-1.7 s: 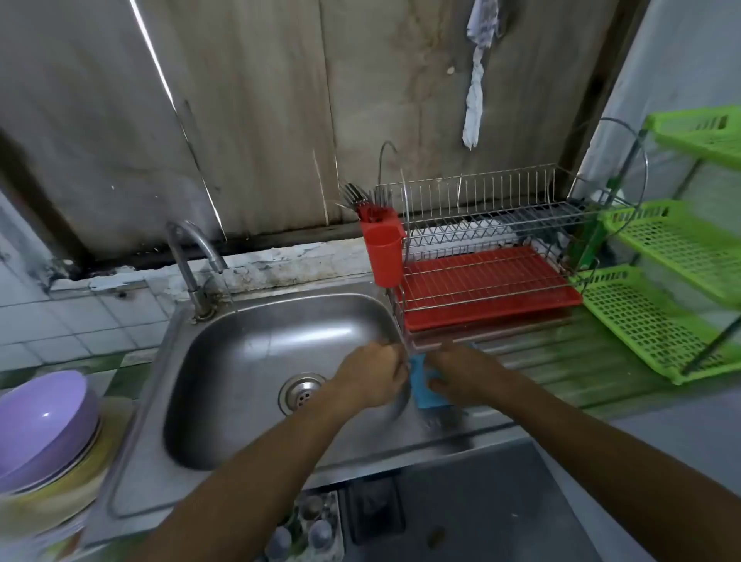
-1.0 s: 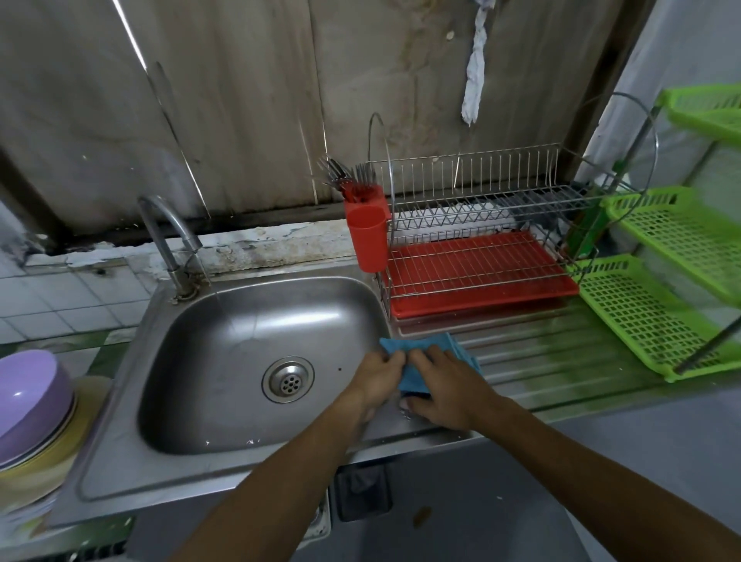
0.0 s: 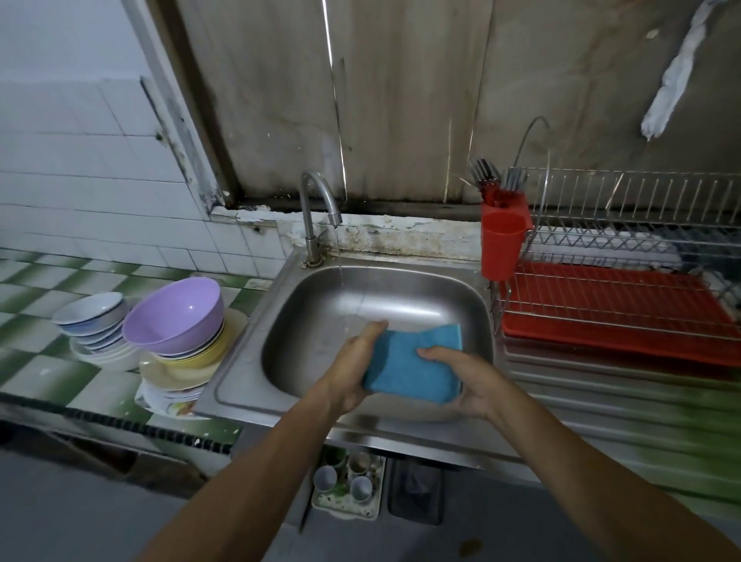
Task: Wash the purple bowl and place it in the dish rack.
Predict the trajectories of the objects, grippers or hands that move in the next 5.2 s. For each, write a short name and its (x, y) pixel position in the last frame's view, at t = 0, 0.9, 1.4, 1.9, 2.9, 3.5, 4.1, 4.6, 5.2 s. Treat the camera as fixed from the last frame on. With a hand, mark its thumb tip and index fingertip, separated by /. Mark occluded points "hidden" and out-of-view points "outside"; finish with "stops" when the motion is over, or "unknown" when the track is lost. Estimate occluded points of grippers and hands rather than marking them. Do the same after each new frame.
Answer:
blue cloth: (413, 363) (242, 324) (215, 333) (277, 333) (293, 273) (277, 268) (296, 285) (310, 355) (304, 334)
purple plastic bowl: (175, 315) (175, 315) (180, 315) (227, 306) (307, 335) (299, 345) (315, 324) (316, 331) (312, 331)
left hand: (389, 331)/(403, 343) (243, 317)/(229, 309) (145, 347)/(163, 335) (181, 357)/(191, 341) (253, 280)/(272, 285) (266, 273)/(267, 304) (276, 296)/(292, 288) (272, 282)/(291, 279) (273, 279)/(292, 282)
right hand: (413, 356)/(414, 355) (213, 322)/(220, 316) (201, 331)/(210, 325) (267, 326)/(285, 318) (294, 263)/(300, 260) (260, 256)/(276, 265) (304, 263)/(304, 285) (313, 343)/(322, 334) (317, 313)/(328, 297)

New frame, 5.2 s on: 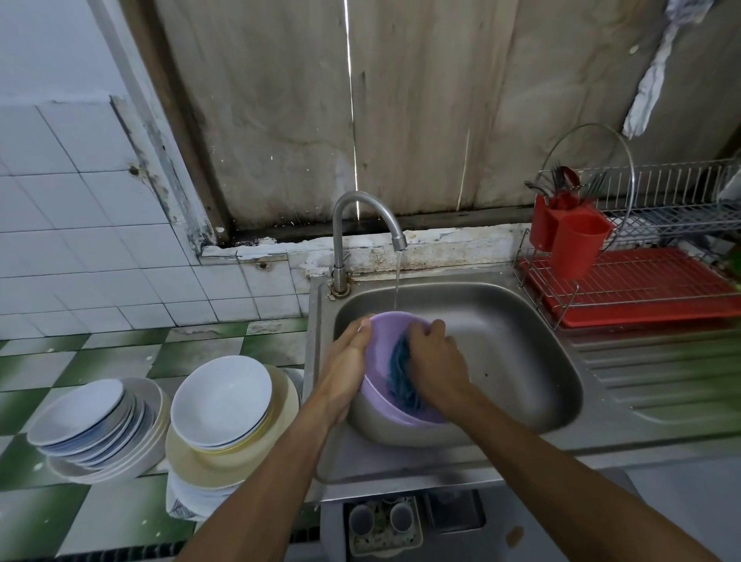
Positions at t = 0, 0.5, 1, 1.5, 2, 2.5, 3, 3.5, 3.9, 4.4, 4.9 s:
blue cloth: (401, 373) (418, 386) (400, 396) (466, 316) (387, 315) (431, 302) (400, 292) (418, 339) (418, 394) (422, 375) (491, 337)
purple plastic bowl: (399, 367) (403, 358) (392, 353) (401, 356) (401, 342) (384, 336) (405, 367) (404, 346) (418, 354) (431, 345) (422, 350)
left hand: (366, 320)/(387, 318) (367, 308)/(384, 306) (345, 307)/(362, 317) (353, 322)/(369, 327) (372, 314)/(394, 318) (339, 320)/(360, 315) (374, 301)/(400, 310) (389, 318)/(393, 328) (387, 307)/(401, 316) (383, 300)/(403, 319) (368, 313)/(390, 338)
right hand: (411, 346)/(414, 326) (420, 360)/(418, 345) (375, 422)/(369, 394) (473, 298)/(453, 320) (374, 344)/(370, 308) (438, 311)/(440, 289) (409, 279)/(396, 281) (418, 305)/(424, 337) (418, 389)/(396, 375) (392, 348)/(384, 370) (462, 292)/(445, 320)

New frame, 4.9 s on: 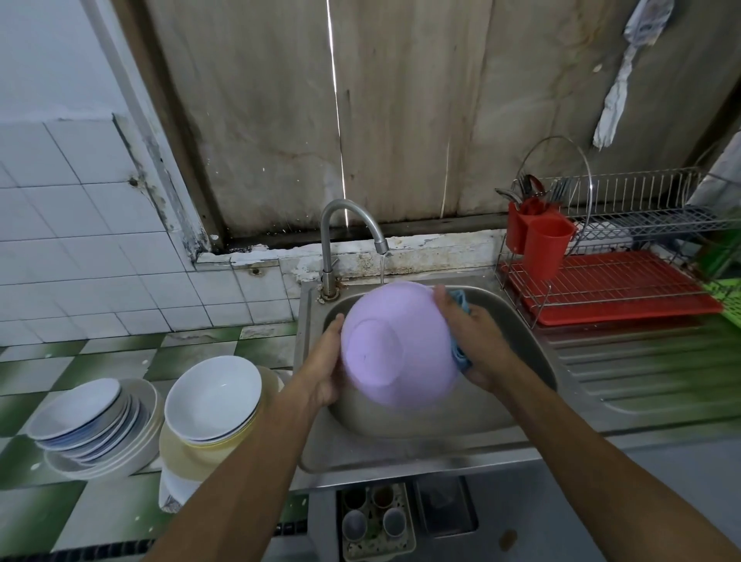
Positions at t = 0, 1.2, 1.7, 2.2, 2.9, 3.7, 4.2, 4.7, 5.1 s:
blue cloth: (460, 329) (408, 321) (443, 301) (431, 337) (417, 341) (465, 396) (505, 369) (603, 391) outside
purple plastic bowl: (399, 344) (405, 322) (414, 359) (425, 358) (450, 358) (440, 359) (465, 343) (575, 332) outside
left hand: (351, 311)/(372, 335) (354, 323)/(375, 322) (357, 282)/(384, 308) (395, 324)/(410, 337) (405, 313)/(426, 329) (396, 311)/(416, 327) (415, 302)/(421, 315) (604, 364)/(526, 289) outside/(696, 223)
right hand: (432, 287)/(420, 315) (392, 352)/(398, 318) (447, 275)/(430, 302) (440, 299)/(423, 328) (423, 331)/(414, 327) (412, 363)/(405, 374) (497, 296)/(478, 311) (627, 309)/(595, 319) outside

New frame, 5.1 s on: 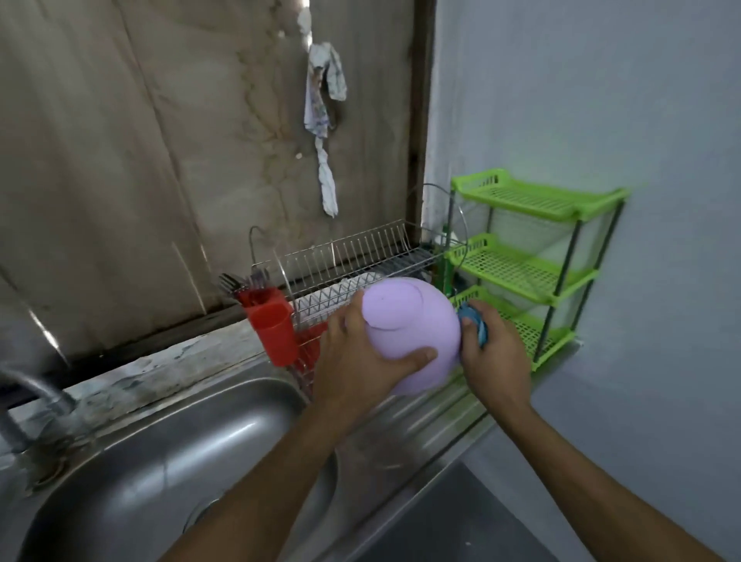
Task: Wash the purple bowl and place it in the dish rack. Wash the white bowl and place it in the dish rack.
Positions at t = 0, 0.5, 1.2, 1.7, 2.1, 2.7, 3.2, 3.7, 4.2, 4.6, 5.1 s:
blue cloth: (472, 323) (587, 218) (597, 199) (572, 153) (485, 186) (234, 401) (67, 534) (25, 483) (41, 481) (43, 487) (23, 548)
purple plastic bowl: (408, 333) (524, 171) (549, 167) (547, 165) (555, 159) hidden hidden hidden hidden hidden hidden
left hand: (433, 356)/(363, 287) (551, 177)/(487, 136) (571, 161)/(522, 146) (551, 155)/(516, 138) (467, 188)/(484, 180) (205, 409)/(220, 401) (17, 461)/(3, 457) (3, 435)/(25, 426) (24, 435)/(46, 430) (4, 439)/(3, 436) outside
right hand: (467, 319)/(468, 300) (586, 173)/(583, 166) (571, 164)/(577, 178) (569, 146)/(574, 142) (477, 177)/(471, 166) (212, 390)/(203, 387) (38, 498)/(46, 475) outside/(8, 433) (9, 448)/(12, 429) outside/(23, 434) (3, 508)/(4, 501)

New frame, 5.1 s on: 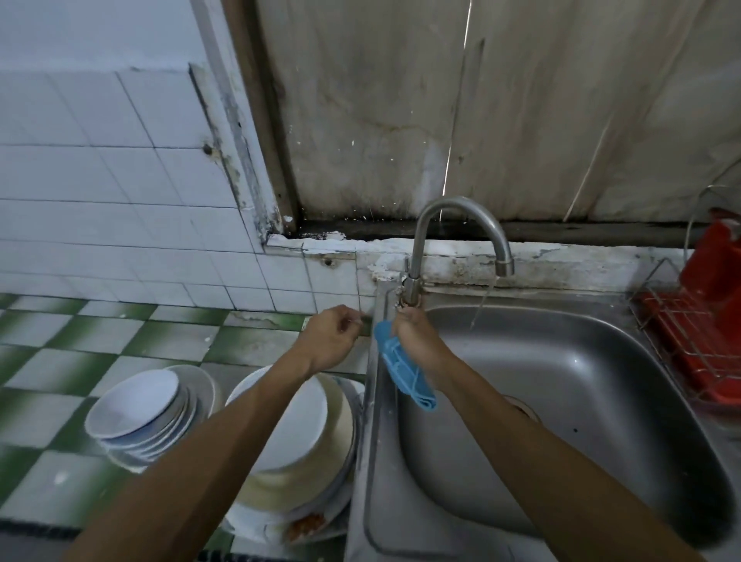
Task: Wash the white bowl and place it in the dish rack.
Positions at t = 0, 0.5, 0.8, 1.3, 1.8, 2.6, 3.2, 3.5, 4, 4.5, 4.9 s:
blue cloth: (403, 366) (366, 434) (353, 441) (373, 447) (356, 450) (297, 348) (296, 344) (391, 355) (350, 355) (376, 418) (355, 436)
white bowl with blue stripes: (280, 417) (272, 418) (272, 420) (276, 416) (271, 422) (293, 421) (309, 411) (320, 394) (357, 400) (363, 409) (361, 403)
left hand: (358, 320)/(360, 320) (316, 469)/(295, 447) (281, 463)/(288, 442) (299, 458)/(304, 421) (238, 381)/(254, 405) (243, 354)/(269, 378) (266, 343)/(292, 360) (258, 313)/(290, 354) (326, 346)/(362, 351) (339, 348)/(362, 354) (333, 341)/(358, 354)
right hand: (398, 329)/(394, 322) (347, 395)/(347, 392) (337, 399)/(338, 386) (365, 402)/(365, 392) (358, 412)/(351, 408) (314, 326)/(285, 336) (296, 324)/(282, 317) (370, 317)/(363, 379) (340, 365)/(347, 342) (379, 396)/(395, 380) (335, 425)/(329, 438)

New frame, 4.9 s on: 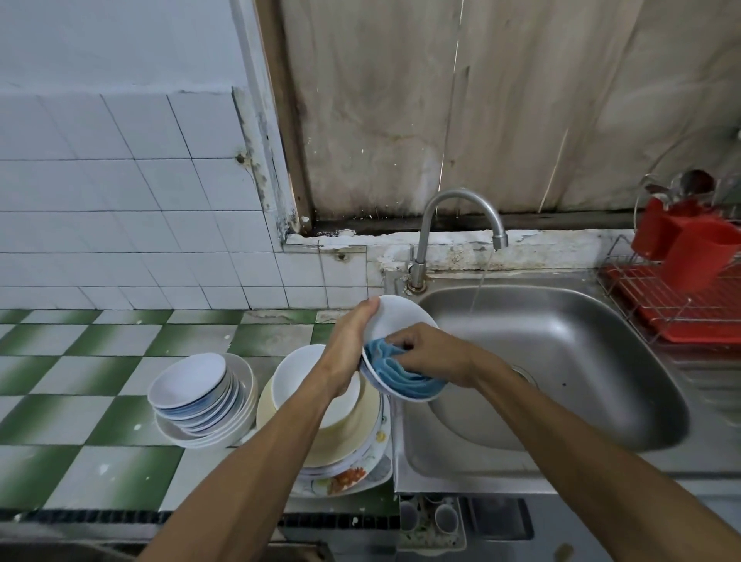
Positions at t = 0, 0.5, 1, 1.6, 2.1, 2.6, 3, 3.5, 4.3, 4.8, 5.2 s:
blue cloth: (399, 371) (401, 367) (456, 312) (389, 299) (442, 308) (441, 304) (423, 347) (413, 329) (412, 377) (492, 309) (421, 316)
white bowl with blue stripes: (402, 346) (402, 346) (401, 335) (432, 317) (397, 319) (418, 345) (404, 335) (422, 335) (410, 345) (425, 339) (433, 305)
left hand: (376, 299)/(394, 311) (377, 300)/(395, 322) (361, 288)/(388, 309) (375, 285)/(407, 295) (362, 310)/(381, 305) (383, 269)/(408, 302) (402, 298)/(427, 338) (394, 304)/(419, 315) (386, 309)/(405, 337) (381, 299)/(403, 312) (379, 294)/(405, 303)
right hand: (383, 364)/(379, 374) (371, 340)/(364, 359) (435, 279)/(411, 312) (385, 347)/(379, 308) (452, 298)/(443, 282) (434, 252)/(413, 286) (415, 297)/(433, 324) (412, 333)/(403, 314) (390, 405)/(394, 372) (493, 291)/(471, 309) (404, 351)/(410, 302)

